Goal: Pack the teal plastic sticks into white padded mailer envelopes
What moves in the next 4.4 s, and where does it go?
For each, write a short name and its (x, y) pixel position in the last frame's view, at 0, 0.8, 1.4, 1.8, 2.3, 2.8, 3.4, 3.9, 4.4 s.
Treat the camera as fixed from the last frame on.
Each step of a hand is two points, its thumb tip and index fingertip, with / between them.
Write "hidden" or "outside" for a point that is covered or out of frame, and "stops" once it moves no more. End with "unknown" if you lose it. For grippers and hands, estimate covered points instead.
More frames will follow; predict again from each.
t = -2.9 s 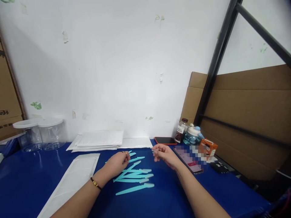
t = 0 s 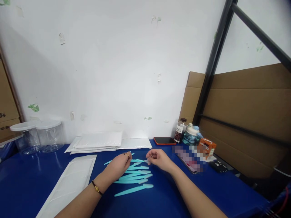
teal plastic stick: hidden (125, 157) (126, 158) (127, 159) (132, 158) (134, 160) (129, 166) hidden hidden
teal plastic stick: (116, 159) (116, 159) (116, 159) (116, 159) (116, 159) (116, 159) (122, 158) (128, 158) (132, 159)
small clear plastic cap: hidden hidden (153, 154) (151, 153) (147, 151) (141, 158) hidden hidden hidden
small clear plastic cap: hidden hidden hidden hidden hidden hidden (157, 151) (147, 153) (141, 157)
left hand: (130, 158)/(130, 162) (133, 163)/(133, 166) (123, 160)/(123, 159) (122, 160)/(123, 160) (134, 158)/(132, 168) (136, 162)/(135, 171) (119, 158)/(119, 159) (123, 158)/(127, 160) (127, 159)/(129, 162)
right hand: (147, 159)/(147, 158) (146, 161)/(144, 160) (156, 155)/(154, 156) (151, 154)/(150, 155) (149, 151)/(148, 152) (145, 157)/(141, 159) (158, 152)/(155, 149) (149, 153)/(146, 154) (145, 157)/(140, 157)

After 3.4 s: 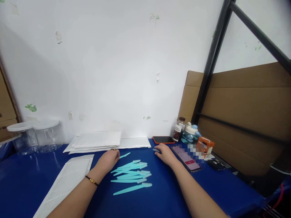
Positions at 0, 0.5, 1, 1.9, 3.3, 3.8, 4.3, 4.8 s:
white padded mailer: (67, 183) (67, 183) (67, 183) (67, 183) (67, 183) (68, 196) (92, 188) (130, 201)
bunch of teal plastic sticks: (132, 174) (132, 174) (132, 174) (132, 174) (149, 149) (159, 151) (164, 150) (147, 167)
teal plastic stick: (121, 157) (126, 157) (129, 158) (132, 159) hidden hidden hidden hidden
small clear plastic cap: (156, 150) (146, 152) (140, 156) (139, 158) hidden hidden hidden hidden
left hand: (119, 157)/(118, 159) (122, 157)/(126, 160) (126, 158)/(128, 161) (128, 160)/(131, 163) (146, 159)/(146, 153) (102, 182)/(82, 163) (90, 192)/(100, 169) outside/(133, 198)
right hand: (157, 151)/(154, 149) (148, 152)/(145, 153) (144, 156)/(139, 157) (143, 157)/(138, 158) (146, 152)/(143, 149) (151, 147)/(150, 147) (156, 141)/(154, 140) (144, 174)/(140, 151)

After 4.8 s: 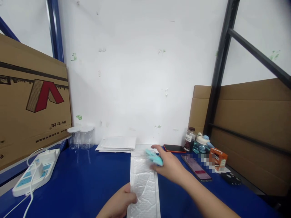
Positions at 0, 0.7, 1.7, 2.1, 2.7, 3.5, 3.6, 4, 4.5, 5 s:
white padded mailer: (144, 187) (141, 204) (153, 214) (153, 215) (152, 214) (149, 185) (149, 184) (147, 182) (145, 157) (119, 139)
bunch of teal plastic sticks: (155, 158) (157, 183) (158, 177) (164, 184) hidden hidden hidden hidden hidden hidden
left hand: (136, 204)/(146, 185) outside/(155, 203) outside/(171, 212) outside/(173, 215) outside/(170, 213) (145, 169)/(151, 172) (148, 170)/(156, 174) (148, 170)/(155, 172) (130, 157)/(131, 152) (108, 135)/(108, 136)
right hand: (154, 167)/(151, 151) (157, 206)/(157, 200) (149, 193)/(145, 185) (154, 176)/(146, 179) (154, 197)/(153, 185) (161, 207)/(157, 195) (162, 213)/(156, 202) (158, 205)/(156, 203) (164, 152)/(162, 150) (133, 137)/(132, 138)

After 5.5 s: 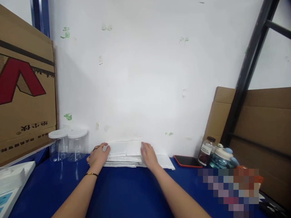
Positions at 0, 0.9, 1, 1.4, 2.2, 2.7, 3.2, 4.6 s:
white padded mailer: (161, 162) (186, 186) (187, 193) (172, 180) (169, 168) (155, 185) (152, 186) (132, 163)
bunch of teal plastic sticks: hidden hidden hidden hidden (180, 191) (171, 187) (169, 185) (160, 188)
left hand: (108, 146)/(107, 145) (153, 171)/(153, 144) (167, 200)/(173, 162) (159, 187)/(168, 163) (155, 174)/(166, 161) (142, 194)/(151, 176) (137, 194)/(146, 178) (110, 159)/(123, 148)
right hand: (143, 150)/(142, 145) (193, 177)/(186, 177) (192, 181)/(186, 180) (182, 172)/(179, 167) (178, 182)/(171, 169) (170, 200)/(164, 183) (170, 193)/(166, 186) (171, 192)/(167, 186)

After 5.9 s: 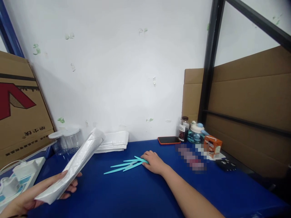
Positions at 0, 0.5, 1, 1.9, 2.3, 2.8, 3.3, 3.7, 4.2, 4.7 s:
white padded mailer: (75, 167) (80, 175) (83, 180) (80, 172) stops
bunch of teal plastic sticks: (132, 163) (138, 164) stops
teal plastic stick: hidden (147, 158) (145, 156) (125, 153) stops
teal plastic stick: hidden hidden hidden hidden hidden (125, 164) (132, 158) (130, 157) hidden hidden
teal plastic stick: hidden hidden hidden hidden hidden hidden hidden (135, 166) (138, 158) (129, 156)
right hand: (143, 164)/(140, 158) (156, 157)/(155, 156) (155, 156)/(154, 156) (156, 154)/(155, 153) (143, 159)/(144, 158) (159, 152)/(160, 151) (138, 158)/(138, 156) (158, 150)/(158, 151) (149, 159)/(150, 158) (155, 153)/(156, 153)

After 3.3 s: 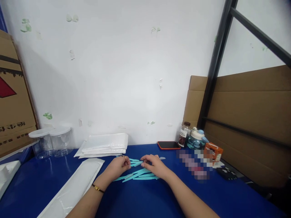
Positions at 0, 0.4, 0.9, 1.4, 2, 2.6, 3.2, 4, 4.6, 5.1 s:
teal plastic stick: hidden (136, 174) (139, 165) (129, 162) hidden hidden hidden hidden hidden hidden
teal plastic stick: hidden hidden hidden (134, 177) (138, 164) (128, 164) hidden hidden hidden hidden
teal plastic stick: (122, 178) (122, 178) (122, 178) (122, 178) (123, 175) (124, 172) (131, 164) hidden hidden hidden
teal plastic stick: hidden hidden hidden hidden hidden (151, 171) (151, 171) (133, 164) (133, 165) hidden
teal plastic stick: hidden hidden hidden hidden hidden hidden (153, 175) (153, 175) (147, 168) (141, 166)
left hand: (130, 167)/(130, 168) (126, 165)/(126, 164) (135, 166)/(135, 166) (122, 162)/(123, 160) (133, 165)/(132, 167) (118, 175)/(116, 176) (125, 162)/(125, 164) (131, 163)/(128, 169) (135, 167)/(137, 162) (135, 168)/(132, 173)
right hand: (142, 165)/(141, 162) (161, 156)/(160, 157) (152, 165)/(153, 164) (158, 159)/(159, 159) (149, 164)/(151, 164) (156, 156)/(155, 157) (161, 155)/(159, 156) (156, 163)/(157, 163) (162, 173)/(160, 173) (156, 166)/(154, 168)

